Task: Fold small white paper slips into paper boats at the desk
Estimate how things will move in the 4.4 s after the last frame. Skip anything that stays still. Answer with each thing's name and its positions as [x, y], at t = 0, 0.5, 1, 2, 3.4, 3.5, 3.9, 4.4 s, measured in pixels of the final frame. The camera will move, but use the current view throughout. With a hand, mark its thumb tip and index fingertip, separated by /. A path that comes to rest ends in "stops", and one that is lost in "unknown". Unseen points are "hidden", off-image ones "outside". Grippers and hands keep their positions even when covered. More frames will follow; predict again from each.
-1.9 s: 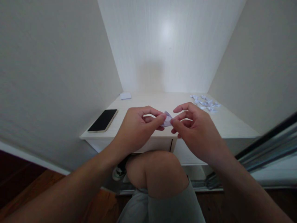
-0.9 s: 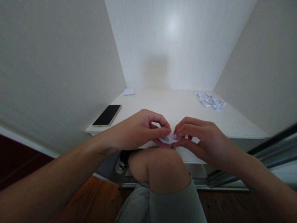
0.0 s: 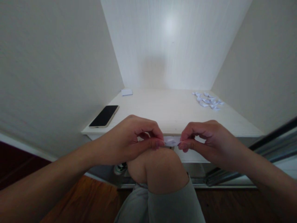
folded white paper boat: [172, 141] [174, 136] [173, 135] [172, 137] [169, 137] [168, 135] [168, 131] [171, 126]
left hand: [164, 144]/[162, 149] [165, 143]/[168, 144] [164, 139]/[165, 142] [163, 139]/[169, 140] [164, 139]/[167, 141] [166, 138]/[165, 139] [172, 137]/[167, 132] [169, 130]/[168, 126]
right hand: [179, 144]/[182, 149] [177, 145]/[179, 146] [178, 140]/[179, 143] [174, 146]/[170, 140] [171, 142]/[171, 140] [170, 141]/[174, 138] [168, 133]/[183, 130] [171, 134]/[174, 125]

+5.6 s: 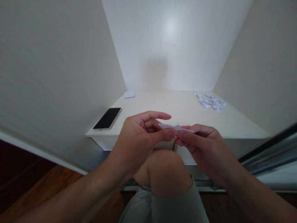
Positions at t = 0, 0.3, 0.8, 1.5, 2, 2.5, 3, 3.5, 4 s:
folded white paper boat: [176, 128] [176, 129] [180, 130] [171, 138] [174, 135] [178, 130] [182, 129] [188, 119] [199, 115]
left hand: [177, 131]/[170, 120] [177, 132]/[173, 121] [170, 125]/[167, 118] [171, 129]/[173, 118] [179, 134]/[181, 132] [180, 132]/[179, 131] [184, 129]/[182, 128] [188, 121]/[184, 117] [195, 116]/[197, 116]
right hand: [177, 134]/[182, 134] [181, 131]/[182, 133] [180, 137]/[177, 132] [173, 139]/[172, 133] [172, 137]/[172, 133] [178, 133]/[179, 132] [184, 131]/[183, 129] [188, 123]/[190, 120] [201, 116]/[198, 115]

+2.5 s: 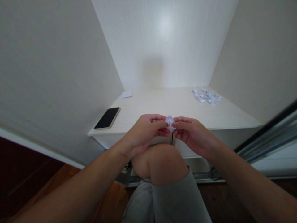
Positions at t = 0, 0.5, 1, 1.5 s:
folded white paper boat: [170, 123] [176, 122] [182, 114] [194, 109]
left hand: [172, 125]/[172, 123] [177, 122]/[175, 121] [183, 116]/[179, 112] [191, 111]/[192, 111]
right hand: [170, 125]/[172, 124] [177, 124]/[177, 122] [183, 117]/[184, 114] [196, 111]/[194, 110]

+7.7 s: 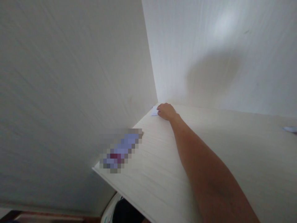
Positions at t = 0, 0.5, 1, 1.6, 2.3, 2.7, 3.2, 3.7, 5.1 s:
white paper slip: [156, 111] [160, 103] [161, 101] hidden hidden hidden hidden hidden outside
white paper slip: hidden [160, 103] [162, 101] hidden hidden hidden hidden hidden outside
right hand: [156, 113]/[158, 109] [165, 104]/[163, 102] [169, 102]/[173, 98] unknown

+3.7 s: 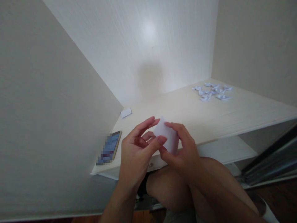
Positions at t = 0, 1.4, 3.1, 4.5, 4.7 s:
white paper slip: [166, 136] [158, 140] [159, 125] [152, 110] [153, 109]
white paper slip: [168, 136] [181, 131] [126, 113] stops
left hand: [165, 136]/[155, 119] [149, 131]/[145, 127] [154, 109]/[154, 111] [147, 107]/[148, 108] [148, 107]/[149, 107]
right hand: [160, 147]/[165, 124] [182, 128]/[173, 126] [123, 105]/[131, 103] [158, 113]/[156, 114] [158, 111]/[158, 112]

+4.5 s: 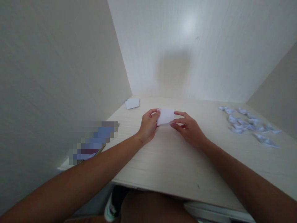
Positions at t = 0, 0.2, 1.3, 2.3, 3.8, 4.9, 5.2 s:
white paper slip: [165, 117] [168, 117] [170, 118] [170, 119] [170, 120] stops
left hand: [162, 111]/[161, 111] [164, 112]/[164, 112] [172, 118]/[168, 112] [171, 117]/[168, 112] [171, 118]/[168, 113] stops
right hand: [172, 125]/[169, 124] [173, 122]/[172, 122] [177, 116]/[178, 118] [177, 116]/[179, 118] [176, 119]/[177, 115] stops

